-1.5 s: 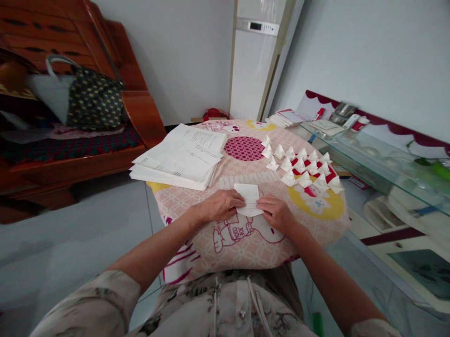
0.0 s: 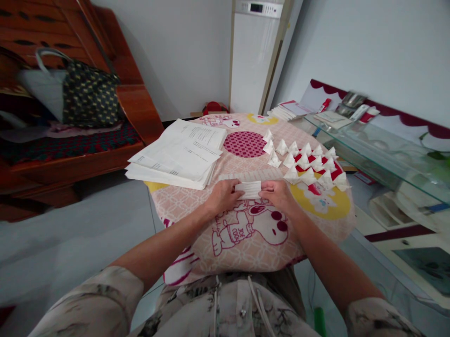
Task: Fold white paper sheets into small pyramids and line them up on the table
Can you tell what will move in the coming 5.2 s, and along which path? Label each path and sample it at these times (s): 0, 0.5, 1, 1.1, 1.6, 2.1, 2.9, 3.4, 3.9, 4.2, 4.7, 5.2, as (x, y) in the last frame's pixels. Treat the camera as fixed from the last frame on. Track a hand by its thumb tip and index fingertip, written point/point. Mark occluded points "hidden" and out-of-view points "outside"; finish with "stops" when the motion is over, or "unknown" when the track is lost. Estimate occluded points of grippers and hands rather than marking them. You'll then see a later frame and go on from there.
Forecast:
left hand: (241, 192)/(241, 192) (237, 191)/(236, 180) (237, 192)/(237, 181) (237, 192)/(237, 181) (237, 191)/(236, 180) (236, 190)/(238, 181) (240, 200)/(253, 197) (240, 201)/(252, 201) unknown

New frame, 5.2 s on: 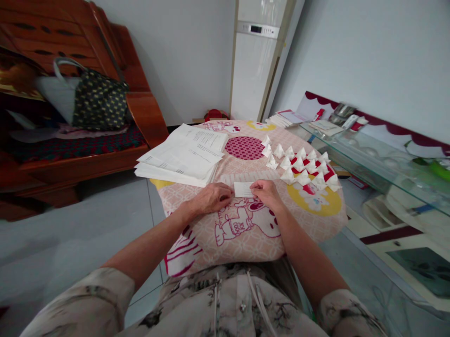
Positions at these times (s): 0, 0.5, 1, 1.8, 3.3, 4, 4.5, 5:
small white folded paper sheet: (244, 190) (255, 184) (252, 190) (254, 187) (244, 187) (247, 186) stops
left hand: (233, 199)/(233, 203) (245, 184)/(245, 188) (250, 182)/(249, 185) (240, 176)/(240, 178) (247, 178)/(243, 181) stops
right hand: (254, 191)/(250, 190) (266, 175)/(263, 180) (260, 181)/(258, 185) (264, 179)/(265, 184) (260, 181)/(259, 187) stops

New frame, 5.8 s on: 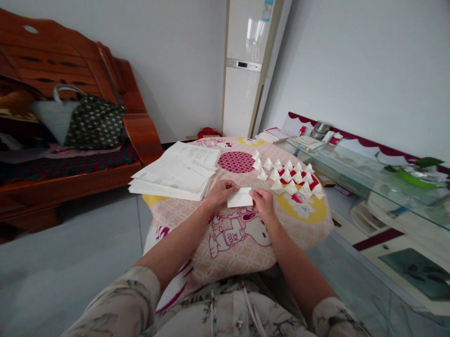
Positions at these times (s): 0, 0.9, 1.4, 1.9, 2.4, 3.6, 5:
left hand: (239, 189)/(235, 192) (236, 187)/(232, 193) (241, 187)/(238, 195) (233, 173)/(240, 188) (239, 192)/(240, 186) (233, 204)/(241, 206) (238, 198)/(236, 200)
right hand: (250, 191)/(251, 198) (250, 193)/(248, 189) (251, 192)/(250, 195) (255, 189)/(254, 193) (252, 191)/(253, 198) (252, 205)/(255, 206) (254, 211)/(248, 217)

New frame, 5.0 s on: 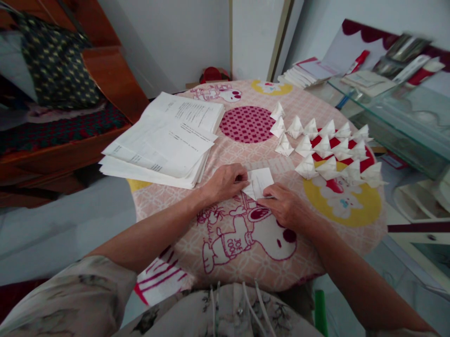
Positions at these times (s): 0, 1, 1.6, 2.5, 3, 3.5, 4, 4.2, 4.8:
small white folded paper sheet: (259, 183) (258, 181) (258, 181) (256, 181) (252, 181) stops
left hand: (247, 183)/(244, 184) (246, 182)/(244, 184) (245, 182)/(243, 183) (245, 178)/(245, 180) (240, 197)/(239, 198) (245, 183)/(250, 169) (244, 184)/(248, 166) (244, 184)/(248, 166) (238, 180)/(247, 167)
right hand: (267, 203)/(259, 207) (263, 204)/(252, 203) (262, 204)/(254, 204) (262, 204)/(254, 208) (262, 204)/(254, 208) (263, 202)/(255, 207) (250, 196)/(247, 197) (256, 199)/(253, 203) (272, 196)/(257, 190)

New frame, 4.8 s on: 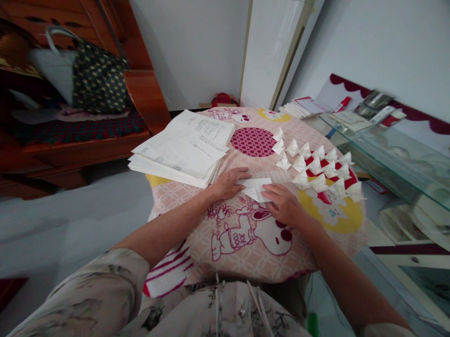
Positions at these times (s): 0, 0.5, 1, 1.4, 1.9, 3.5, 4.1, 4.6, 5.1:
left hand: (242, 187)/(251, 177) (247, 198)/(247, 202) (243, 205)/(249, 209) (240, 206)/(249, 209) (240, 205)/(251, 206) (240, 206)/(252, 208) (243, 208)/(251, 211) unknown
right hand: (271, 202)/(259, 196) (261, 204)/(258, 210) (261, 192)/(261, 197) (259, 191)/(258, 197) (260, 191)/(258, 198) (259, 190)/(258, 195) (258, 189)/(258, 195) (261, 191)/(259, 195) (263, 197)/(260, 199)

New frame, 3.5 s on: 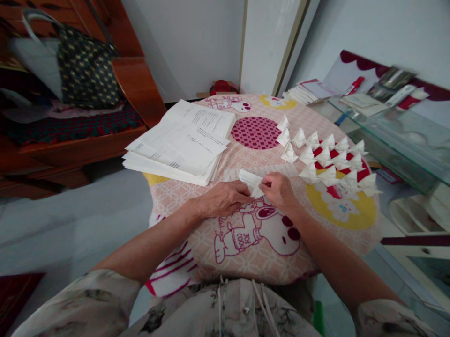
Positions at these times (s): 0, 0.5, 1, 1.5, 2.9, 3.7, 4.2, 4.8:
right hand: (263, 185)/(262, 190) (262, 184)/(263, 190) (265, 186)/(263, 191) (268, 193)/(265, 195) (267, 181)/(261, 179) (266, 187)/(261, 193) (263, 191)/(255, 193) (258, 194)/(252, 196)

